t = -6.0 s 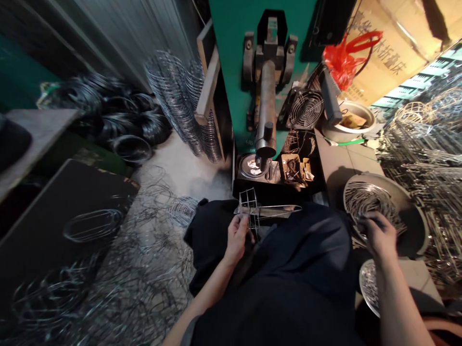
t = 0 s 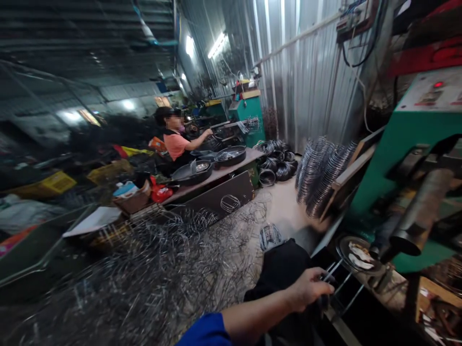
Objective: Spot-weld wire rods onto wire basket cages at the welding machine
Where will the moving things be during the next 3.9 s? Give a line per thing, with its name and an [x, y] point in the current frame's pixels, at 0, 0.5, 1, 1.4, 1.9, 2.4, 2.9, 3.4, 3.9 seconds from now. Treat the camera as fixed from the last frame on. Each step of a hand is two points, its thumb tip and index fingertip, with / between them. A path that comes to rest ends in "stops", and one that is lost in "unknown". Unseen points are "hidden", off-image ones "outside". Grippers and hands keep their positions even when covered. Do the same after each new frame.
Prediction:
wire basket cage: [342, 284] [343, 275] [342, 269] [346, 270] [346, 268] [349, 268] [356, 256] [361, 253] [363, 251]
U-shaped wire rod: hidden hidden outside outside [418, 315] [394, 304] [390, 281] [394, 274] [397, 274]
left hand: [335, 293]/[334, 283] [338, 287]/[337, 275] [344, 286]/[336, 266] [349, 290]/[338, 268] [345, 285]/[337, 266] [353, 288]/[342, 260] [362, 272]/[346, 244] [369, 264]/[354, 240] [370, 263]/[355, 239]

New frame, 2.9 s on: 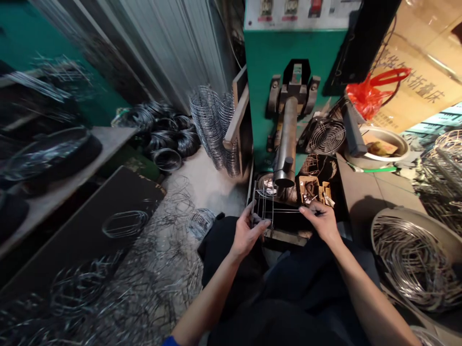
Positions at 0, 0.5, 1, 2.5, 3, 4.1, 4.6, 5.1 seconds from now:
wire basket cage: [264, 207] [266, 201] [268, 197] [274, 199] [280, 197] hidden hidden [261, 211]
U-shaped wire rod: [287, 210] [288, 203] [289, 201] [309, 201] hidden hidden hidden [293, 212]
left hand: [270, 220]/[256, 199] [273, 210]/[260, 191] [273, 208]/[261, 189] [278, 207]/[265, 190] [286, 210]/[271, 194] unknown
right hand: [300, 208]/[316, 219] [301, 201]/[318, 212] [302, 199]/[316, 211] [354, 211]/[356, 210] [411, 261]/[409, 261] unknown

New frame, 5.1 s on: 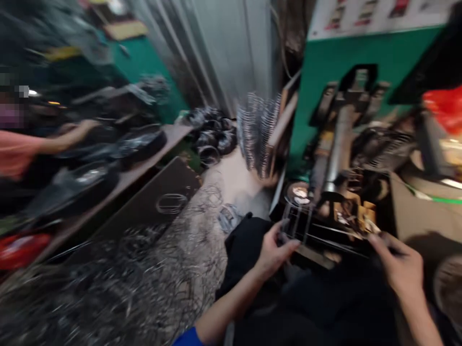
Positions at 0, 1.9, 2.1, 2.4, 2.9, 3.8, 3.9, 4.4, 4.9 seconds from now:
wire basket cage: [297, 219] [309, 215] [308, 214] [310, 218] [294, 276] [306, 220] [306, 217] [309, 215] [312, 213]
U-shaped wire rod: [336, 244] [338, 230] [337, 228] [338, 231] [327, 290] [333, 233] [333, 230] [336, 229] [338, 227]
left hand: [301, 243]/[290, 221] [311, 229]/[298, 210] [310, 226]/[300, 210] [312, 232]/[298, 212] [281, 272]/[282, 249] [302, 229]/[292, 212] [305, 227]/[293, 210] [309, 222]/[297, 209] [309, 219]/[299, 207]
right hand: [369, 237]/[384, 255] [363, 218]/[376, 236] [363, 216]/[374, 233] [368, 221]/[379, 239] [341, 279]/[340, 271] [359, 224]/[369, 239] [357, 220]/[371, 238] [357, 216]/[376, 232] unknown

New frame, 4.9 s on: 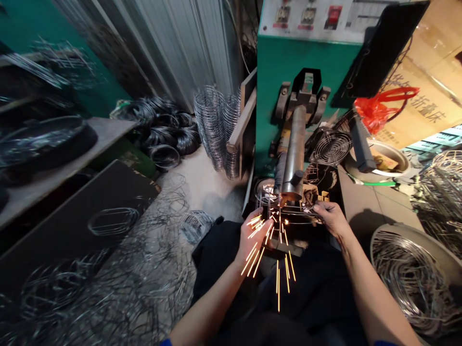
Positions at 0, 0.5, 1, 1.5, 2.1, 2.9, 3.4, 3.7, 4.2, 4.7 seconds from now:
wire basket cage: [274, 212] [273, 215] [272, 211] [272, 208] [276, 210] [282, 295] [283, 292] [286, 294] [286, 292] [286, 290]
left hand: [271, 220]/[263, 207] [271, 224]/[264, 211] [269, 218]/[263, 207] [272, 211]/[265, 204] [273, 212]/[266, 206] [262, 243]/[265, 234] [266, 223]/[270, 217] [267, 218]/[271, 217] [264, 214]/[269, 215] [263, 212]/[267, 216]

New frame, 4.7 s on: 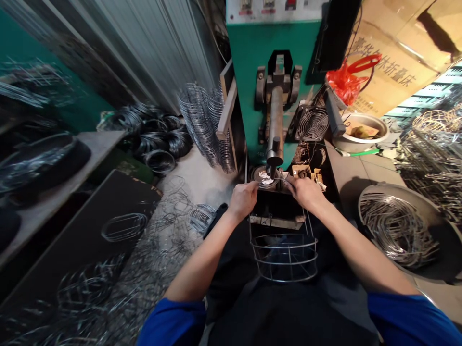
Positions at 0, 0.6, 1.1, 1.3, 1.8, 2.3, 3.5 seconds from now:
wire basket cage: [284, 244] [284, 244] [284, 251] [294, 249] [293, 241] [276, 216] [248, 196]
left hand: [257, 187]/[261, 190] [257, 187]/[261, 189] [259, 191]/[260, 189] [251, 203]/[258, 198] [281, 250]/[275, 234] [277, 238]/[264, 227] [256, 220]/[243, 214]
right hand: [287, 184]/[285, 181] [286, 183]/[285, 181] [287, 187]/[290, 192] [299, 193]/[305, 205] [374, 242]/[371, 245] unknown

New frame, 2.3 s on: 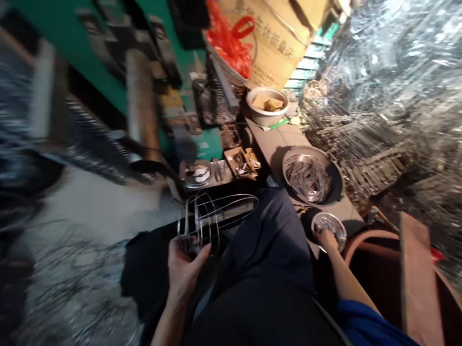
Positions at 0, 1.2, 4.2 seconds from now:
wire basket cage: [206, 219] [156, 215] [196, 237]
left hand: [211, 243]/[195, 239] [179, 237]/[159, 238] [194, 247]/[191, 236]

